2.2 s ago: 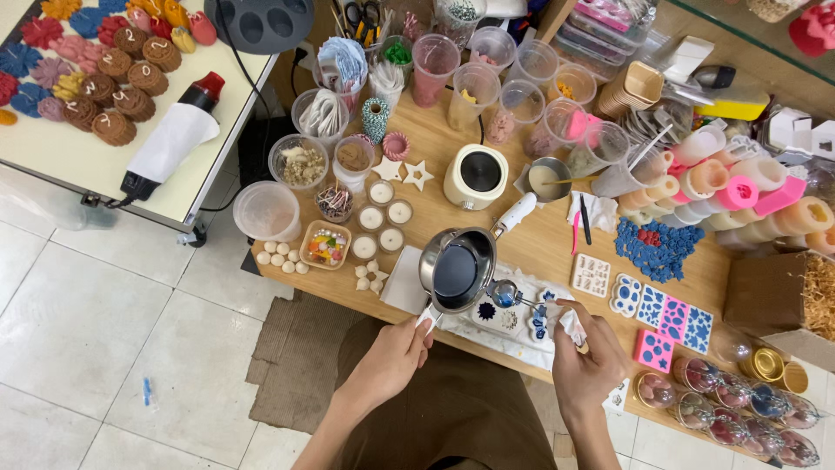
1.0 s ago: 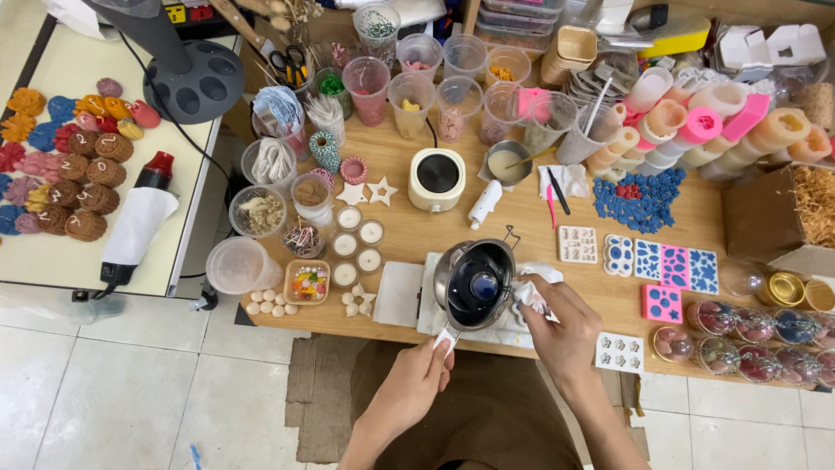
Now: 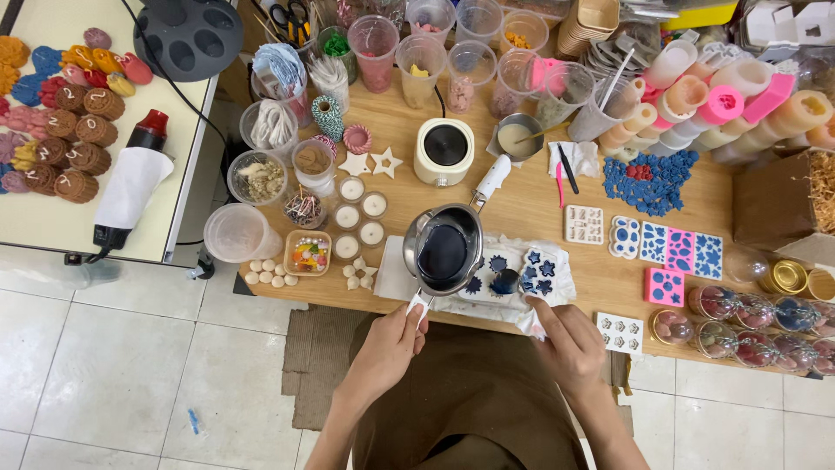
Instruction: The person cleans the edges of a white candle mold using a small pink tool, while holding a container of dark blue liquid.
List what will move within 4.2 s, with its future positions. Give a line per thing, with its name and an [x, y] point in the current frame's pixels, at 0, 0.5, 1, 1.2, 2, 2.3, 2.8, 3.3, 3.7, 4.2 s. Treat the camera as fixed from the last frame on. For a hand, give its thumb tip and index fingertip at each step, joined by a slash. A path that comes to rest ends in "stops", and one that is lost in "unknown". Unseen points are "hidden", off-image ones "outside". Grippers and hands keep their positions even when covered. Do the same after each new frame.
steel melting pot of dark blue wax: [444, 249] [444, 251] [465, 263] [472, 263] [462, 261] [442, 253] [437, 250] [438, 252] [447, 255] [458, 250]
small metal spoon: [508, 282] [505, 280] [492, 261] [486, 254] [489, 269] [501, 279] [501, 277] [499, 279] [493, 260] [460, 261]
crumpled white tissue: [534, 322] [534, 324] [544, 294] [519, 289] [550, 282] [554, 299] [524, 322] [533, 317] [561, 289] [515, 269]
left hand: [420, 304]/[419, 334] [419, 304]/[420, 338] [434, 317]/[434, 347] [440, 318]/[439, 351] [432, 314]/[431, 346] [416, 307]/[417, 339] [410, 306]/[414, 337] [412, 308]/[415, 337] [421, 310]/[422, 341] [429, 307]/[433, 344]
right hand: [545, 322]/[534, 296] [540, 318]/[534, 295] [539, 297]/[548, 269] [518, 287]/[517, 262] [546, 284]/[551, 261] [548, 300]/[559, 277] [541, 316]/[526, 294] [532, 309]/[531, 289] [554, 282]/[562, 261] [501, 262]/[520, 234]

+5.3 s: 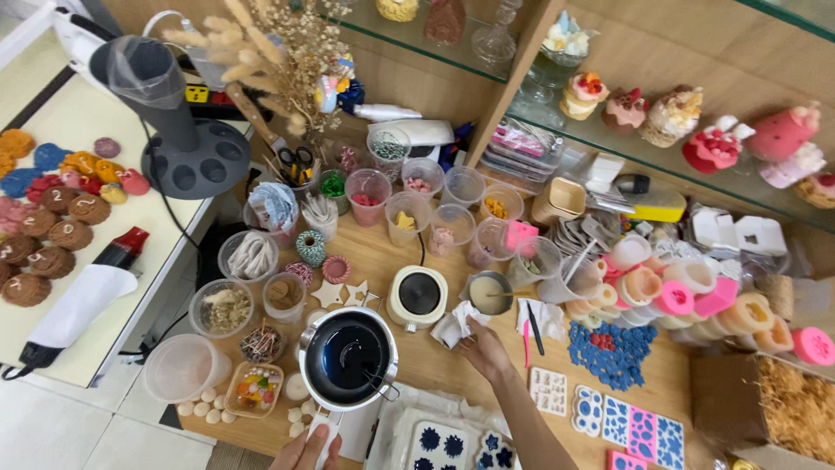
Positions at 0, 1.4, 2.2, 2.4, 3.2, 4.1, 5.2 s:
steel melting pot of dark blue wax: [348, 358] [323, 366] [389, 386] [428, 393] [512, 349] [511, 306] [495, 304]
small metal spoon: [360, 366] [342, 368] [400, 382] [430, 388] hidden hidden hidden
crumpled white tissue: [466, 317] [395, 316] [550, 383] [629, 454] outside [591, 460] [504, 358]
small white-handled pot of cream wax: [488, 294] [416, 287] [428, 287] stops
small pink scraping tool: [526, 343] [526, 343] [526, 343] [526, 343] [526, 343] [526, 343] [538, 324]
left hand: [329, 435]/[320, 425] [303, 447]/[316, 445] [360, 455]/outside [392, 458]/outside [467, 391]/[471, 419] [471, 330]/[467, 353] [456, 327]/[442, 344]
right hand: [470, 316]/[459, 315] [395, 319]/[387, 314] [550, 394]/[548, 378] [633, 466]/[627, 451] outside [598, 462]/[597, 449] [528, 347]/[535, 341]

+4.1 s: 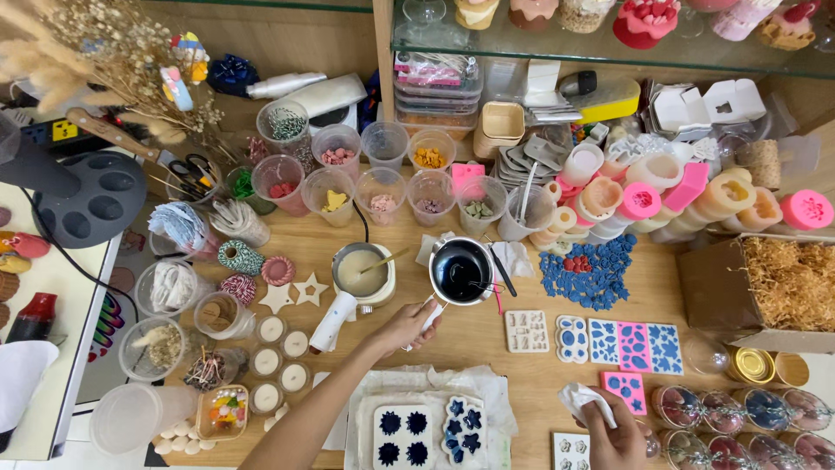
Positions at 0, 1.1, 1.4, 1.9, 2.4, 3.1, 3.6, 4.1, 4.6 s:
steel melting pot of dark blue wax: [462, 270] [450, 270] [451, 270] [444, 276] stops
crumpled white tissue: [586, 401] [481, 318] [481, 318] [481, 318] [476, 314] [526, 384] [505, 452] outside [559, 451]
small pink scraping tool: [497, 296] [497, 283] [496, 281] [499, 280] [553, 341] [550, 381] [500, 418] [511, 463] [533, 433]
left hand: [433, 302]/[435, 326] [420, 300]/[413, 320] [422, 313]/[405, 324] [416, 351]/[394, 323] [498, 325]/[495, 308] [517, 391]/[509, 390] [483, 463]/[478, 448] outside outside
right hand: [589, 405]/[588, 391] [500, 303]/[507, 295] [501, 294]/[512, 287] [498, 296]/[508, 299] [552, 360]/[547, 351] [545, 396]/[534, 389] [511, 447]/[522, 402] outside [559, 455]/[552, 444]

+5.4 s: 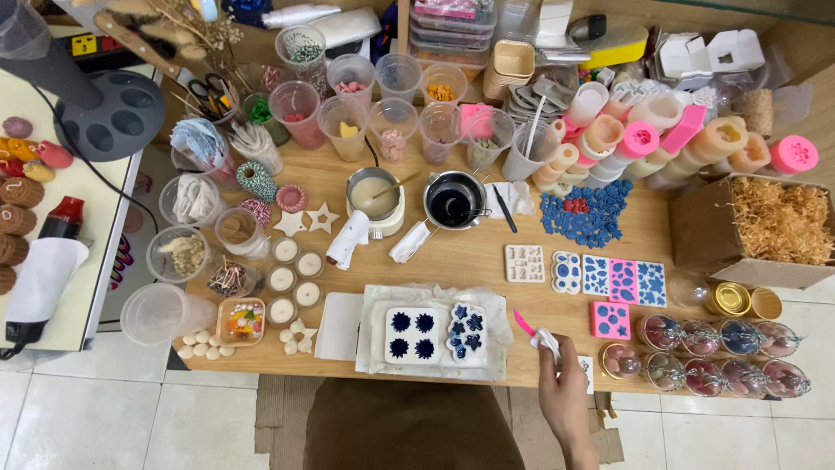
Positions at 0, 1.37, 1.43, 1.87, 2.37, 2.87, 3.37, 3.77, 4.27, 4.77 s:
crumpled white tissue: [547, 343] [527, 324] [522, 323] [522, 329] [517, 329] [524, 331] [536, 322] [522, 315] [517, 315] [515, 316]
small pink scraping tool: [524, 324] [497, 312] [492, 312] [491, 315] [488, 315] [492, 317] [507, 313] [491, 308] [485, 310] [482, 313]
left hand: [502, 456]/[498, 449] [438, 414]/[441, 412] [440, 412]/[445, 408] [450, 391]/[460, 378] [448, 387]/[456, 375] [449, 389]/[458, 376] stops
right hand: [546, 347]/[544, 342] [526, 330]/[523, 316] [524, 330]/[521, 315] [522, 335]/[518, 319] [517, 335]/[514, 320] [521, 335]/[520, 322] [530, 325]/[520, 329] [518, 321]/[517, 307] [514, 324]/[511, 308] [511, 324]/[508, 308]

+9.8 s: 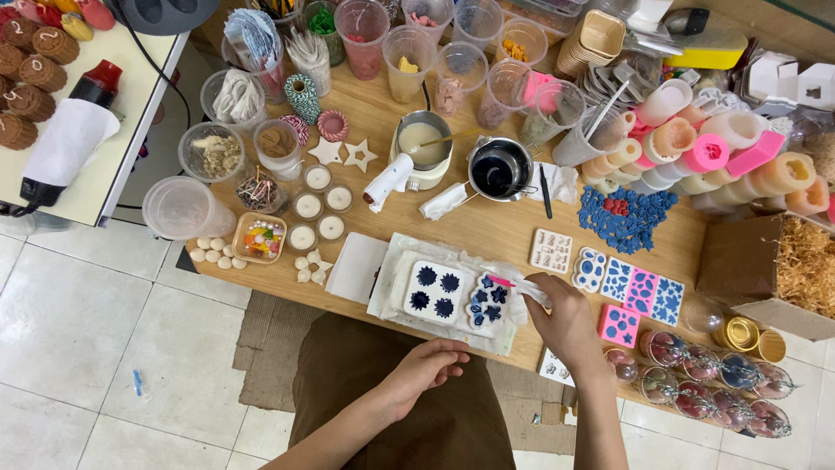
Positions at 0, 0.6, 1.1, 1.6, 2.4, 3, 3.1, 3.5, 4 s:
crumpled white tissue: [532, 290] [534, 290] [544, 233] [524, 207] [530, 210] [534, 214] [532, 213] [533, 211] [532, 202]
small pink scraping tool: [501, 281] [501, 278] [520, 214] [506, 197] [513, 200] [514, 201] [514, 201] [514, 200] [508, 192]
left hand: [452, 356]/[466, 353] [451, 357]/[466, 353] [450, 371]/[462, 368] stops
right hand: [527, 296]/[530, 282] [528, 295]/[531, 279] [542, 239]/[540, 218] [525, 220]/[515, 198] [536, 222]/[523, 203] [537, 224]/[525, 203] [536, 225]/[525, 203] [536, 223]/[525, 201] [525, 207]/[529, 204]

